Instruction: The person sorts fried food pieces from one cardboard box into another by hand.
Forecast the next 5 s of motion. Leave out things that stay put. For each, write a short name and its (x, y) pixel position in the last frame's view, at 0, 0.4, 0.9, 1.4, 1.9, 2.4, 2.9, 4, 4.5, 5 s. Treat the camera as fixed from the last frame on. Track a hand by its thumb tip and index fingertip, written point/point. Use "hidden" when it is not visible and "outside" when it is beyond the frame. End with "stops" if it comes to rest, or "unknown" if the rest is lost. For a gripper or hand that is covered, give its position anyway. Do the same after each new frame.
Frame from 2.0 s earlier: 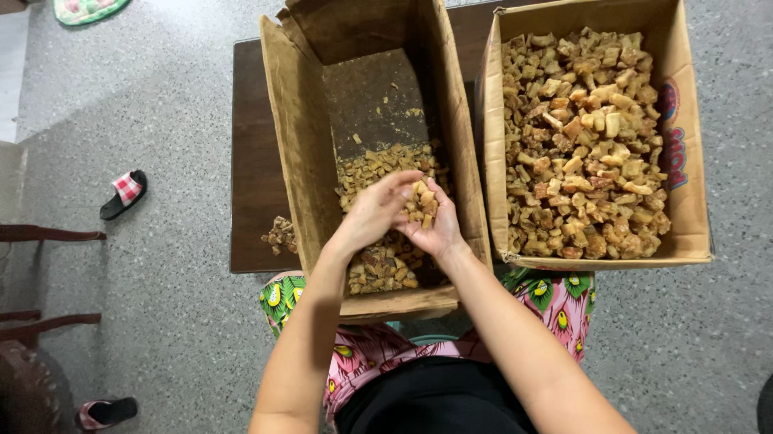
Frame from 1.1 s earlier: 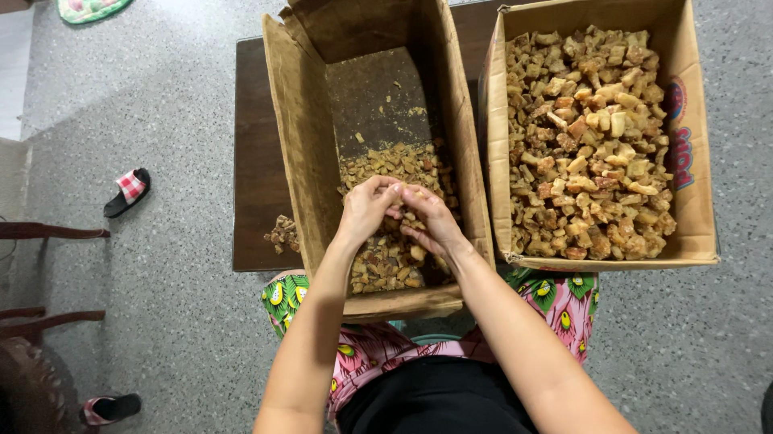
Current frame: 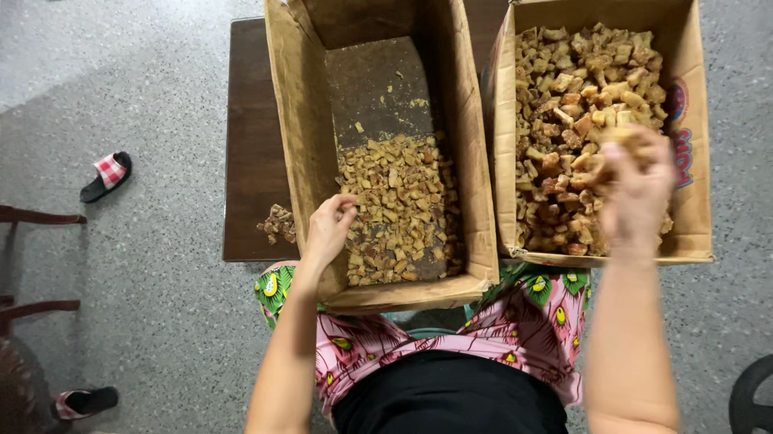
handful of fried food pieces: hidden hidden (398, 212) (428, 208) (418, 205) (436, 203) (446, 200) (410, 198) (418, 194) (452, 193)
left hand: (352, 208)/(352, 197) (388, 213)/(399, 193) (390, 204)/(395, 193) (345, 197)/(337, 197) (383, 186)/(381, 173) (358, 216)/(362, 210) (399, 177)/(406, 158) (409, 202)/(410, 191) (381, 188)/(384, 175) (406, 220)/(421, 214)
right hand: (602, 147)/(620, 132) (541, 150)/(560, 129) (424, 187)/(409, 192) (438, 189)/(432, 189) (437, 174)/(416, 184) (447, 182)/(439, 179) (469, 179)/(446, 181) (434, 169)/(402, 175) (440, 167)/(414, 172) (468, 171)/(456, 171)

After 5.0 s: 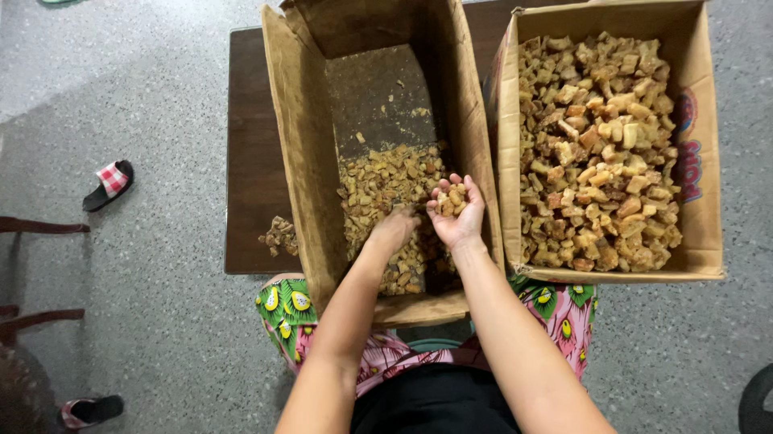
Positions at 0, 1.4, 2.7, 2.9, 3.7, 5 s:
handful of fried food pieces: (452, 199) (438, 204) (437, 207) (436, 208) (429, 221) (423, 208)
left hand: (406, 226)/(421, 219) (355, 197)/(357, 180) (383, 195)/(374, 178) (359, 164)/(367, 159) (393, 156)/(393, 147) (425, 203)/(436, 179)
right hand: (468, 176)/(456, 177) (452, 181)/(442, 180) (451, 184)/(440, 187) (450, 183)/(439, 186) (438, 195)/(427, 199) (447, 177)/(409, 178)

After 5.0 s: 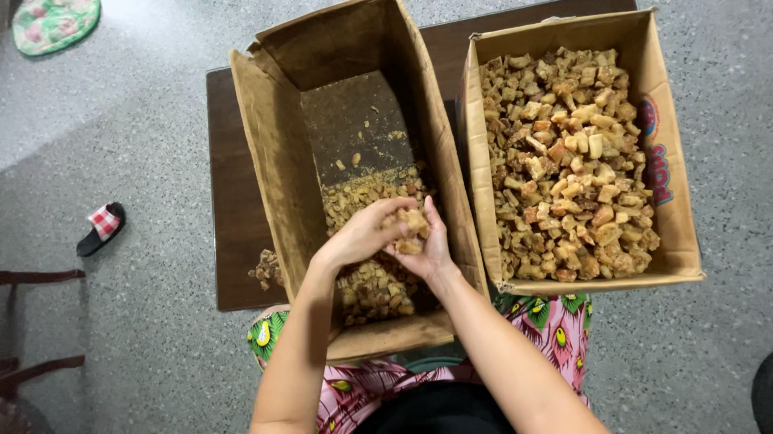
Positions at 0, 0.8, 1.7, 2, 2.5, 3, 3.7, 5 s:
handful of fried food pieces: (409, 229) (602, 170) hidden hidden hidden hidden hidden hidden
handful of fried food pieces: hidden hidden hidden hidden hidden hidden (451, 276) (410, 263)
left hand: (409, 226)/(418, 201) (355, 230)/(357, 223) (397, 232)/(400, 224) (407, 237)/(412, 233) (398, 231)/(399, 220) (366, 220)/(374, 215) (405, 208)/(413, 199) (403, 254)/(402, 233)
right hand: (430, 196)/(393, 200) (627, 152)/(615, 155) (432, 194)/(428, 189) (446, 186)/(434, 187) (441, 189)/(431, 193) (432, 192)/(424, 195) (461, 250)/(444, 259) (406, 232)/(395, 242)

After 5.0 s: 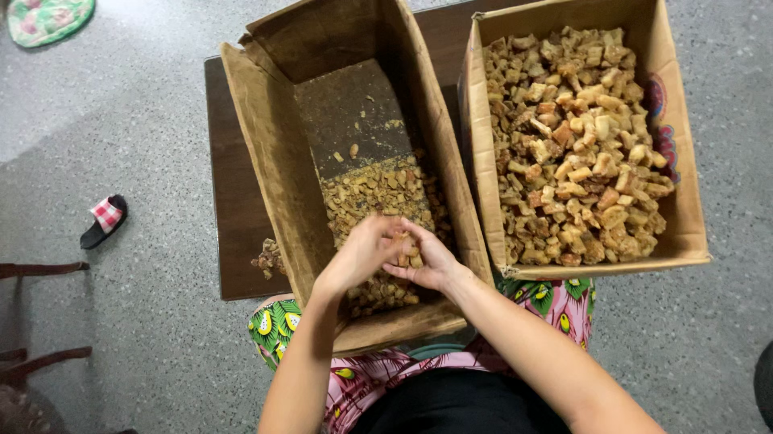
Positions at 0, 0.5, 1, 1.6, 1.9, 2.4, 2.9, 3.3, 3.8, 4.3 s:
handful of fried food pieces: (408, 253) (426, 249) (432, 240) (418, 230) (413, 228) (407, 242) (408, 247) (414, 248) (419, 244) (419, 241)
left hand: (400, 245)/(399, 223) (421, 194)/(424, 185) (401, 197)/(404, 189) (389, 210)/(397, 194) (390, 225)/(393, 186) (391, 227)/(383, 207) (377, 235)/(384, 224) (316, 185)/(318, 176) (351, 205)/(352, 199) (332, 203)/(332, 200)
right hand: (403, 223)/(393, 232) (428, 230)/(425, 232) (438, 217)/(432, 219) (436, 199)/(409, 201) (436, 199)/(404, 201) (397, 221)/(390, 221) (403, 221)/(393, 224) (407, 226)/(402, 222) (416, 220)/(411, 218) (417, 219)/(413, 217)

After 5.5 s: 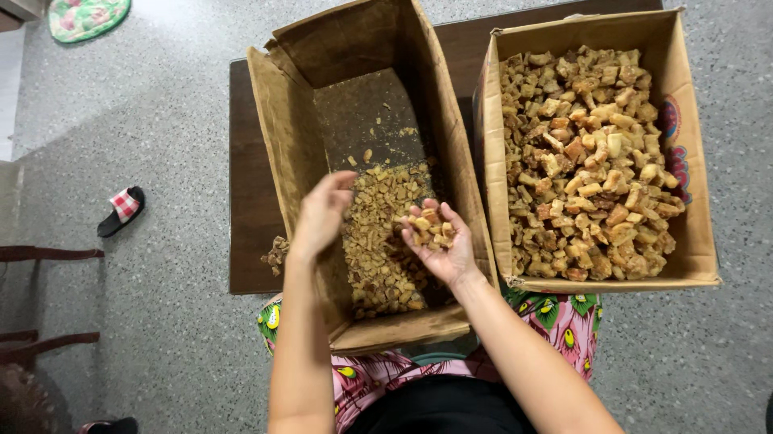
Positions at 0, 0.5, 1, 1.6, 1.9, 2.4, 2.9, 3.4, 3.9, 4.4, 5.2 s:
handful of fried food pieces: (429, 229) (432, 234) (435, 232) (434, 233) (433, 233) (433, 236) (427, 235) (426, 236) (425, 234) (444, 220) hidden
small handful of fried food pieces: hidden hidden hidden hidden hidden hidden hidden (361, 198) (376, 189) (394, 177) hidden
left hand: (343, 199)/(352, 181) (345, 200)/(357, 203) (342, 194)/(342, 183) (348, 192)/(355, 199) (353, 195)/(354, 192) (376, 174)/(380, 173) (391, 189)/(391, 182) (361, 183)/(364, 174) (404, 177)/(405, 172) (376, 151)/(396, 154) (418, 135)/(426, 120)
right hand: (444, 205)/(428, 204) (446, 211)/(435, 211) (447, 210)/(435, 209) (444, 213)/(433, 210) (445, 213)/(433, 210) (443, 215)/(432, 212) (438, 215)/(427, 212) (437, 215)/(426, 212) (437, 215)/(424, 212) (469, 196)/(446, 186) (639, 98)/(640, 91)

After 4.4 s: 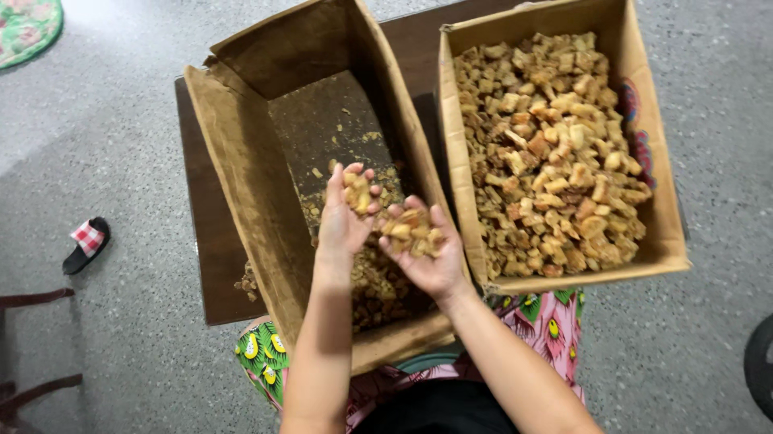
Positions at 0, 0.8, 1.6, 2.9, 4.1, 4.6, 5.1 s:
left hand: (335, 167)/(357, 167) (376, 147)/(383, 128) (367, 272)/(356, 264) (405, 269)/(401, 267) (339, 227)/(348, 215) (394, 215)/(403, 201) (379, 234)/(383, 213)
right hand: (437, 204)/(412, 198) (599, 86)/(599, 77) (406, 222)/(404, 217) (407, 220)/(406, 214) (416, 238)/(412, 212) (408, 304)/(405, 301) (406, 216)/(384, 224)

